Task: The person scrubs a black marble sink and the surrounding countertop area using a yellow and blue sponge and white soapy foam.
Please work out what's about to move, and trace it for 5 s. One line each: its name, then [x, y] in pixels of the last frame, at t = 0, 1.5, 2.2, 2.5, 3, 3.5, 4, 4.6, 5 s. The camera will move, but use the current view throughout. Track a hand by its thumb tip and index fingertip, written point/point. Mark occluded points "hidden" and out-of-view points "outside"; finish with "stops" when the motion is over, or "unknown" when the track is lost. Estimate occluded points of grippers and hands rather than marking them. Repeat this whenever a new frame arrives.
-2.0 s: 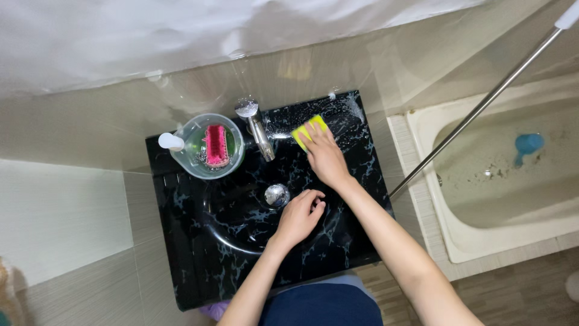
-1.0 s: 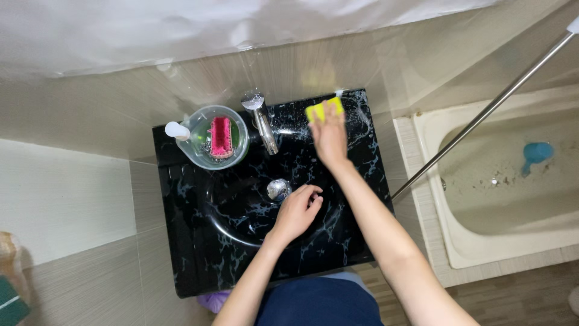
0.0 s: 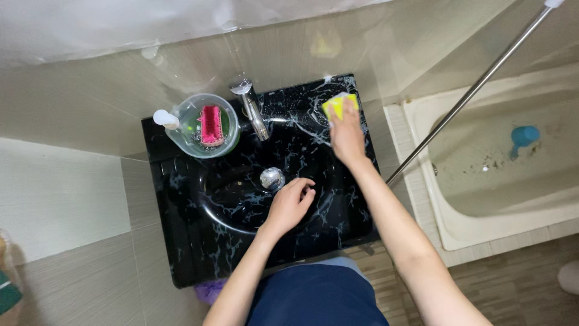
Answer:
yellow and blue sponge: [340, 106] [310, 144] [272, 130] [283, 156] [296, 170] [302, 198] [291, 207] [315, 189] [299, 208]
left hand: [312, 192]/[312, 185] [291, 197]/[290, 190] [280, 201]/[279, 194] [278, 203]/[278, 195] [261, 198]/[261, 192] [252, 197]/[252, 189] [248, 197]/[249, 190] [261, 198]/[260, 190] [265, 198]/[265, 189]
right hand: [334, 127]/[330, 109] [307, 168]/[303, 150] [276, 158]/[268, 138] [290, 174]/[283, 159] [301, 188]/[296, 173] [306, 209]/[311, 205] [292, 217]/[299, 214] [314, 206]/[311, 198] [310, 214]/[307, 211]

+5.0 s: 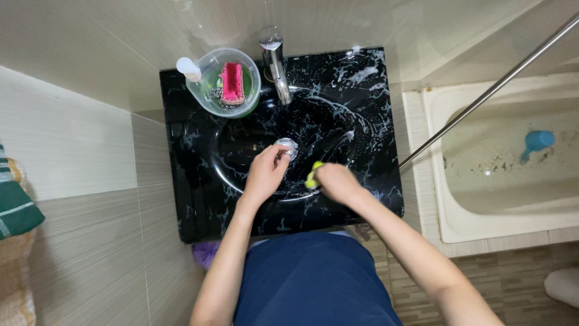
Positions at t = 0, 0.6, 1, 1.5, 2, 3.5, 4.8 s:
yellow and blue sponge: [315, 176] [338, 123] [328, 90] [311, 80] [306, 68] [359, 52] [311, 81]
left hand: [288, 157]/[288, 149] [296, 160]/[295, 153] [316, 147]/[315, 141] [315, 149]/[314, 143] [314, 150]/[313, 145] [332, 148]/[331, 143] [323, 146]/[323, 141]
right hand: [325, 183]/[322, 180] [333, 151]/[331, 125] [317, 119]/[325, 90] [306, 103]/[308, 78] [303, 89]/[300, 68] [347, 66]/[350, 48] [315, 101]/[306, 81]

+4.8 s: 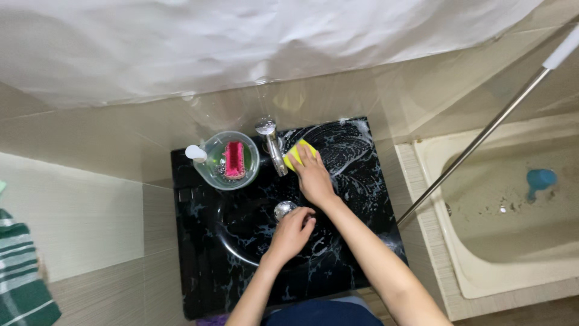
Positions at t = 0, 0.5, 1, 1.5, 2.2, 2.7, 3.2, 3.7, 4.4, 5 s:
yellow and blue sponge: [299, 155] [312, 144] [307, 133] [292, 133] [304, 137] [312, 142] [318, 141] [330, 140] [343, 158] [365, 152]
right hand: [305, 172]/[294, 155] [311, 160]/[305, 143] [303, 148]/[299, 131] [284, 144]/[284, 128] [298, 155]/[297, 137] [305, 158]/[304, 146] [324, 152]/[317, 143] [337, 149]/[331, 143] [340, 168]/[341, 152] [356, 166]/[359, 148]

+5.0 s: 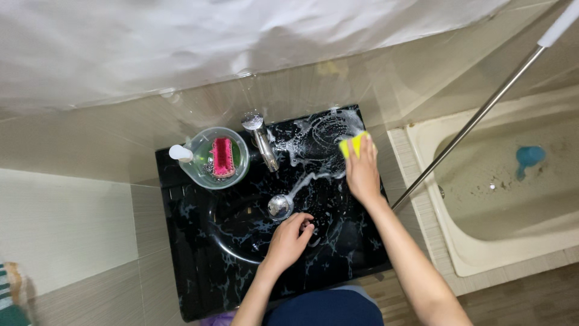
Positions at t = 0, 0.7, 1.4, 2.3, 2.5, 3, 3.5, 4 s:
yellow and blue sponge: [355, 145] [338, 116] [279, 136] [331, 138] [303, 145] [340, 144] [355, 146] [363, 175]
left hand: [312, 225]/[311, 219] [313, 227]/[312, 221] [306, 227]/[306, 220] [310, 229]/[309, 223] [312, 230]/[311, 223] [312, 229]/[311, 221] [316, 230]/[315, 223] [325, 232]/[323, 225]
right hand: [346, 160]/[349, 141] [327, 127]/[329, 111] [277, 153]/[269, 140] [319, 150]/[323, 133] [300, 161]/[294, 145] [336, 155]/[333, 141] [349, 162]/[347, 144] [362, 189]/[365, 167]

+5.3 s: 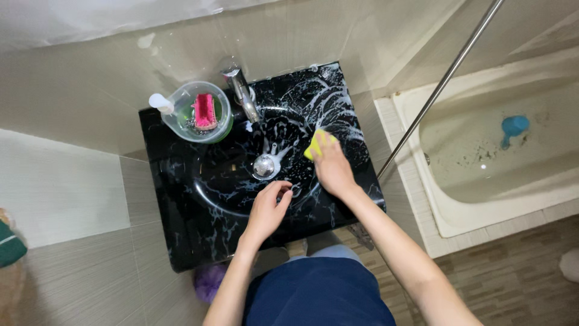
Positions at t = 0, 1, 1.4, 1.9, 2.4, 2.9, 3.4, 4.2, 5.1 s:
yellow and blue sponge: [319, 145] [277, 150] [278, 153] [276, 184] [269, 191] [289, 174] [292, 141] [261, 132] [243, 140]
left hand: [290, 192]/[289, 185] [261, 196]/[259, 189] [258, 196]/[256, 189] [232, 192]/[231, 185] [237, 191]/[236, 184] [244, 190]/[244, 181] [252, 189]/[250, 181] [249, 191]/[248, 184] [262, 193]/[260, 186]
right hand: [316, 161]/[312, 147] [283, 167]/[273, 156] [282, 166]/[273, 157] [282, 195]/[271, 190] [273, 198]/[265, 193] [294, 184]/[289, 181] [299, 159]/[292, 150] [272, 147]/[260, 135] [255, 155]/[240, 140]

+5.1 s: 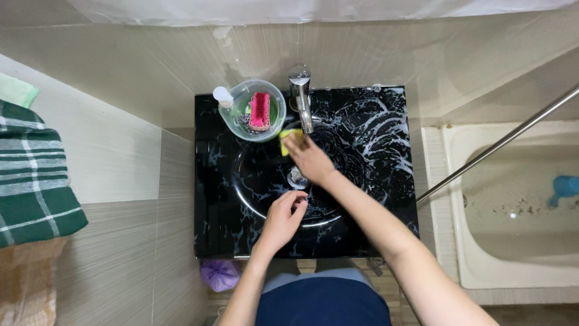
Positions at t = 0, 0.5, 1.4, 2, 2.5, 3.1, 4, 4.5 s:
yellow and blue sponge: [291, 142] [308, 123] [354, 118] [364, 126] [360, 118] [343, 120] [360, 105] [347, 101]
left hand: [306, 202]/[305, 195] [304, 206]/[304, 197] [317, 205]/[316, 197] [325, 201]/[324, 194] [332, 200]/[332, 193] [323, 200]/[322, 194] [331, 203]/[330, 194] [321, 206]/[320, 199]
right hand: [300, 159]/[288, 141] [310, 143]/[304, 128] [353, 127]/[348, 113] [366, 133]/[363, 122] [352, 133]/[358, 117] [343, 136]/[340, 118] [355, 118]/[358, 99] [344, 112]/[344, 95]

